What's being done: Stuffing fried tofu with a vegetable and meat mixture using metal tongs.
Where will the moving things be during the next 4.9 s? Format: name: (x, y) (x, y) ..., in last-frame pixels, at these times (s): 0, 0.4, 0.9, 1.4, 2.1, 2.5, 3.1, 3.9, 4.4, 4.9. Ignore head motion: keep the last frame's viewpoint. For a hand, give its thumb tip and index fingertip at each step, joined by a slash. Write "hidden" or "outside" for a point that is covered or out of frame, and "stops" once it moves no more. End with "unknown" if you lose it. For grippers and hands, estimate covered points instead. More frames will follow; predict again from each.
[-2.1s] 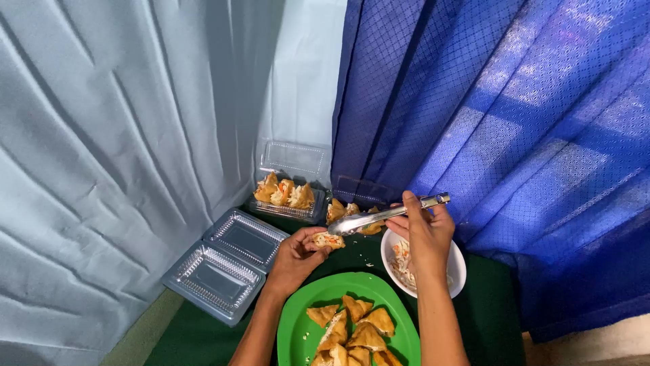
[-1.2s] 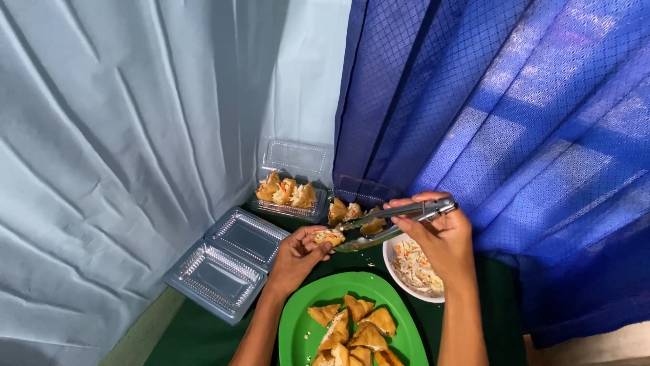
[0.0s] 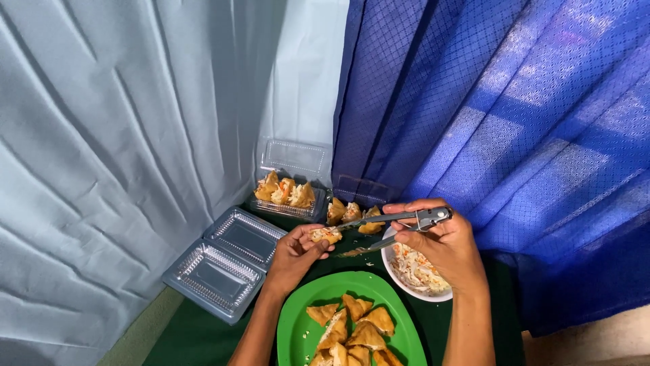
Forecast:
metal tongs: (392, 228) (431, 207) (442, 220) (445, 219) (462, 221) (447, 222) (456, 220) (439, 221) (391, 206) (399, 216)
left hand: (328, 244)/(325, 227) (333, 253)/(326, 232) stops
right hand: (395, 239)/(405, 210) (449, 193)/(462, 191) (442, 203)/(459, 200) (449, 201)/(461, 200) (467, 202)/(481, 203) (454, 204)/(467, 204) (459, 201)/(473, 201) (439, 204)/(452, 200) (392, 189)/(404, 185) (406, 197)/(416, 195)

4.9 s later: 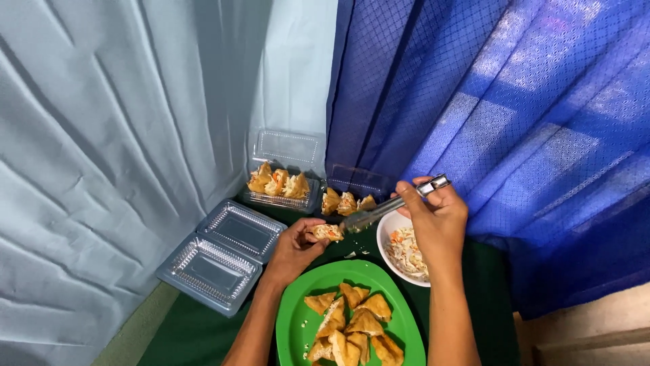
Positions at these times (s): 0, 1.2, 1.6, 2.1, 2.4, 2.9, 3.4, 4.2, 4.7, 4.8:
metal tongs: (394, 203) (391, 215) (379, 199) (389, 213) (376, 217) (365, 219) (356, 224) stops
right hand: (400, 184)/(410, 182) (385, 200)/(398, 197) (383, 179)/(394, 178) (379, 198)/(395, 188) (360, 210)/(375, 199) (360, 206)/(372, 196) (346, 214)/(360, 204) (350, 215)/(362, 205) stops

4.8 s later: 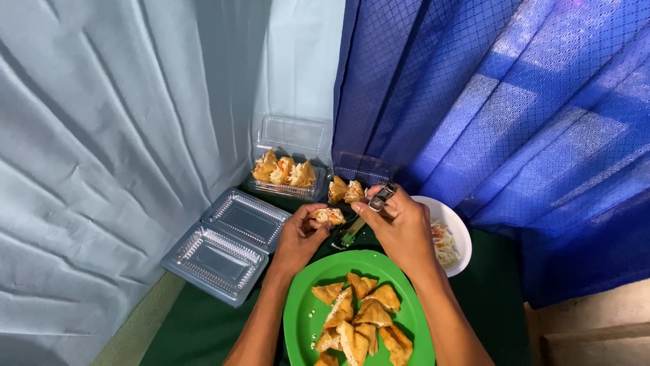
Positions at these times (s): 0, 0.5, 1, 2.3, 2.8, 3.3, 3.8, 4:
metal tongs: (366, 216) (384, 207) (379, 193) (383, 203) (385, 209) (411, 196) (392, 193) (394, 194)
right hand: (357, 208)/(370, 195) (378, 194)/(392, 182) (378, 182)/(390, 168) (378, 194)/(390, 188) (377, 200)/(390, 192) (413, 181)/(425, 177) (397, 179)/(409, 171) (408, 176)/(419, 171)

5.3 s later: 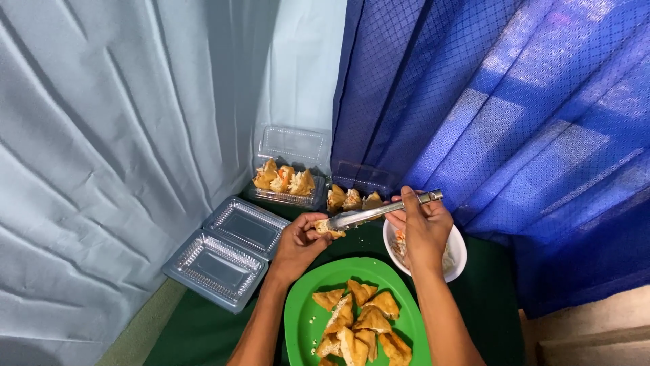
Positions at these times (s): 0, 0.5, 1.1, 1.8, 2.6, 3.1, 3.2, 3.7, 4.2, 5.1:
metal tongs: (383, 210) (385, 206) (383, 208) (386, 204) (381, 210) (382, 206) (381, 206) (380, 206) (384, 204) (397, 209)
right hand: (405, 187)/(408, 192) (409, 182)/(412, 187) (408, 184)/(412, 187) (417, 180)/(417, 184) (407, 187)/(410, 184) (410, 182)/(413, 186) (408, 182)/(410, 186) (406, 183)/(406, 187) (410, 181)/(412, 185) (430, 188)/(427, 197)

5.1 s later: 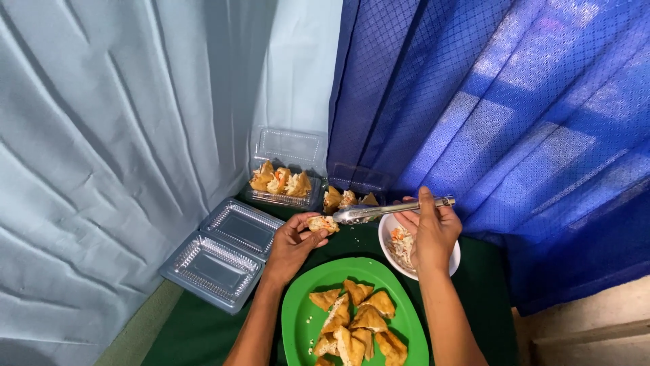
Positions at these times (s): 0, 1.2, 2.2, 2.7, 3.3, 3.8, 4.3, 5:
metal tongs: (392, 209) (449, 233) (435, 237) stops
stuffed fried tofu piece: (323, 224) (328, 228) (323, 226) (267, 226) (278, 229) (284, 226) (298, 233) (273, 242)
clear plastic clamshell container: (225, 252) (225, 252) (225, 252) (225, 252) (225, 252) (239, 260) (241, 264) (244, 246)
left hand: (328, 232)/(321, 214) (330, 240)/(323, 220) (325, 239)/(318, 220) (275, 239)/(266, 219) (234, 242)/(252, 220) (244, 261)/(242, 255) (245, 262)/(239, 257) (229, 244)/(232, 240)
right hand: (424, 188)/(421, 197) (484, 211)/(499, 216) (346, 222)/(345, 215) (290, 235)/(289, 211) (288, 239)/(290, 219) (294, 236)/(295, 217) (305, 241)/(309, 225) (280, 245)/(279, 230)

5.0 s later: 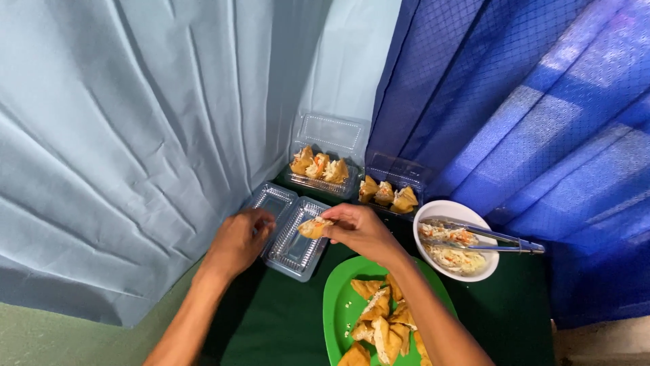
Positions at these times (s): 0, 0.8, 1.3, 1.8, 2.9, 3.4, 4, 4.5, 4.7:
stuffed fried tofu piece: (315, 228) (293, 251) (288, 257) (290, 258) (288, 259) stops
fried tofu piece with white cut side: (377, 304) (377, 304) (377, 304) (377, 304) (377, 304) (377, 304) (384, 317) (383, 322) (388, 313)
left hand: (272, 226)/(275, 223) (273, 255)/(282, 251) (266, 254)/(274, 244) (271, 261)/(277, 251) (282, 255)/(280, 246) (350, 289)/(348, 276) (343, 297)/(352, 291) (356, 301)/(359, 270) (354, 303)/(364, 268)
right hand: (322, 232)/(321, 217) (295, 246)/(286, 237) (292, 246)/(277, 234) (291, 254)/(286, 249) (305, 238)/(299, 236) (375, 286)/(373, 270) (398, 315)/(385, 301) (398, 310)/(391, 314) (401, 296)/(393, 287)

